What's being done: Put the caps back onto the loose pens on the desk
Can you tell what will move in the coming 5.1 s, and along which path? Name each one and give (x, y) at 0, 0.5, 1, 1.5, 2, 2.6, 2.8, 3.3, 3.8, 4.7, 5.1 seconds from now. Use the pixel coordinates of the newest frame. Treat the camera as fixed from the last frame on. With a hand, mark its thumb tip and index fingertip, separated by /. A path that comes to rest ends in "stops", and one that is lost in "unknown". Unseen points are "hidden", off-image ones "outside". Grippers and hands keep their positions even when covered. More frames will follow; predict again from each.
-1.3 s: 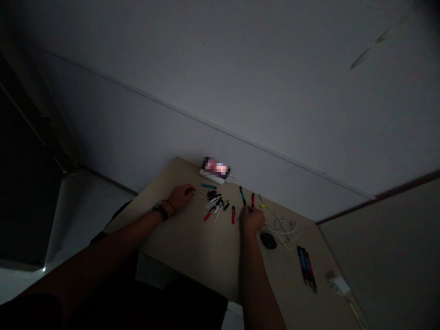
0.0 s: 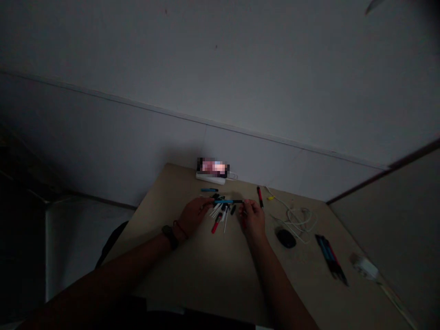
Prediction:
blue pen: (227, 202) (227, 213) (224, 201) (221, 204) stops
left hand: (211, 206)/(215, 202) (217, 222)/(221, 220) (213, 206)/(212, 202) (212, 204)/(211, 203) (212, 203)/(211, 204) (212, 203)/(211, 204) (213, 203)/(212, 204) (212, 203)/(211, 204) (212, 203)/(211, 203) (214, 208)/(212, 204) (214, 207)/(213, 205)

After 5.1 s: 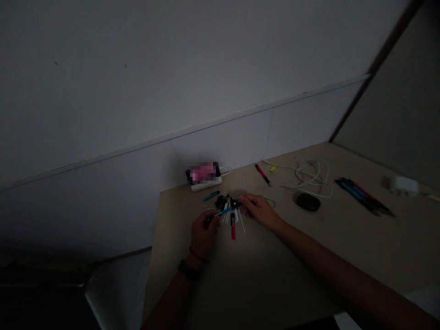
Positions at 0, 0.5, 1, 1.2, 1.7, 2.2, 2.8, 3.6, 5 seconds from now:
blue pen: (225, 211) (225, 211) (226, 211) (226, 211) (226, 211) (226, 211) (225, 212) (225, 216) (222, 221)
left hand: (220, 216)/(219, 214) (219, 216)/(219, 214) (219, 216)/(218, 215) (219, 216)/(218, 215) (218, 215)/(218, 215) (218, 215)/(218, 215) (219, 216)/(218, 215) (224, 222)/(223, 219) (224, 226)/(221, 218)
right hand: (238, 196)/(244, 212) (238, 197)/(244, 213) (238, 197)/(244, 213) (238, 197)/(244, 213) (238, 197)/(244, 213) (238, 198)/(245, 214) (238, 198)/(244, 214) (237, 199)/(244, 217) (235, 210)/(243, 219)

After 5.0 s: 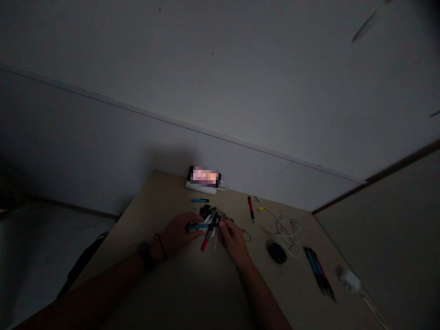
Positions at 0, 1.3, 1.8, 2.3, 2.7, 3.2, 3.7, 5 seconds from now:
left hand: (203, 232)/(203, 224) (203, 229)/(199, 238) (204, 233)/(204, 235) (202, 228)/(198, 237) (203, 229)/(199, 237) (203, 228)/(198, 238) (202, 227)/(199, 236) (205, 238)/(205, 244)
right hand: (220, 224)/(221, 235) (217, 225)/(221, 238) (218, 225)/(221, 240) (220, 223)/(220, 231) (222, 225)/(226, 234) (220, 230)/(222, 237) (218, 231)/(222, 237) (213, 230)/(216, 245)

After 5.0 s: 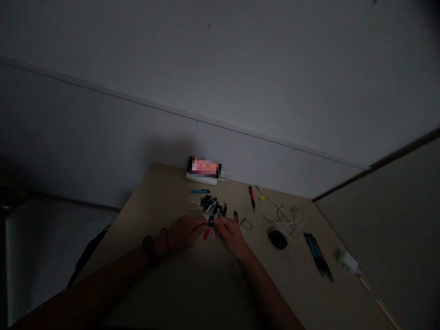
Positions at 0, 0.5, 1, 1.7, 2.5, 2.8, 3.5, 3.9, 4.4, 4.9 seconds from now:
left hand: (207, 228)/(207, 233) (208, 225)/(201, 236) (210, 229)/(205, 239) (211, 229)/(207, 228) (211, 226)/(206, 218) (208, 222)/(202, 222) (207, 223)/(203, 225) (207, 225)/(203, 224) (203, 216)/(202, 225) (205, 223)/(203, 226)
right hand: (214, 220)/(218, 234) (214, 223)/(214, 230) (214, 220)/(222, 233) (217, 217)/(220, 226) (223, 214)/(221, 216) (221, 214)/(220, 217) (218, 213)/(222, 226) (223, 212)/(225, 225) (219, 213)/(219, 219) (213, 218)/(215, 220)

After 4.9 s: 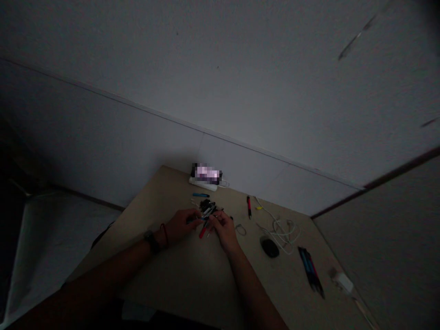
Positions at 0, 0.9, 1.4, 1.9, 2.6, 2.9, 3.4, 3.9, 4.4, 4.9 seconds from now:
right hand: (210, 216)/(211, 220) (210, 218)/(210, 218) (211, 218)/(212, 214) (215, 216)/(214, 217) (227, 210)/(223, 213) (228, 209)/(225, 210) (220, 213)/(217, 210) (209, 219)/(208, 219) (222, 211)/(221, 213) (217, 217)/(215, 215)

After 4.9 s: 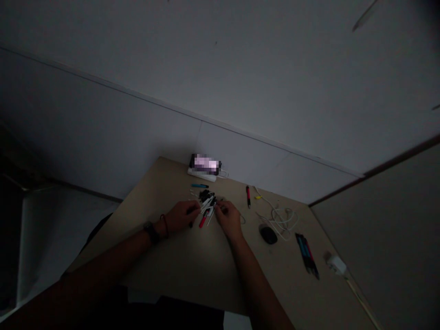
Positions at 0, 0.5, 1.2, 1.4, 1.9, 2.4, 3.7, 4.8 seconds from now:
blue pen: (192, 209) (193, 208) (191, 208) (190, 206) (191, 211) (199, 205) (204, 208) (207, 208)
white pen refill: hidden (208, 206) (222, 199) (213, 203) (211, 211) hidden hidden hidden
left hand: (201, 211)/(198, 217) (202, 210)/(199, 215) (202, 208)/(199, 214) (200, 204)/(198, 208) (198, 198)/(195, 201) (196, 198)/(196, 198) (203, 214)/(205, 212) (203, 215)/(202, 220)
right hand: (216, 206)/(214, 204) (209, 209)/(208, 206) (230, 199)/(229, 198) (219, 203)/(218, 202) (217, 208)/(212, 203) (207, 210)/(205, 209) (222, 201)/(209, 204) (221, 203)/(214, 204)

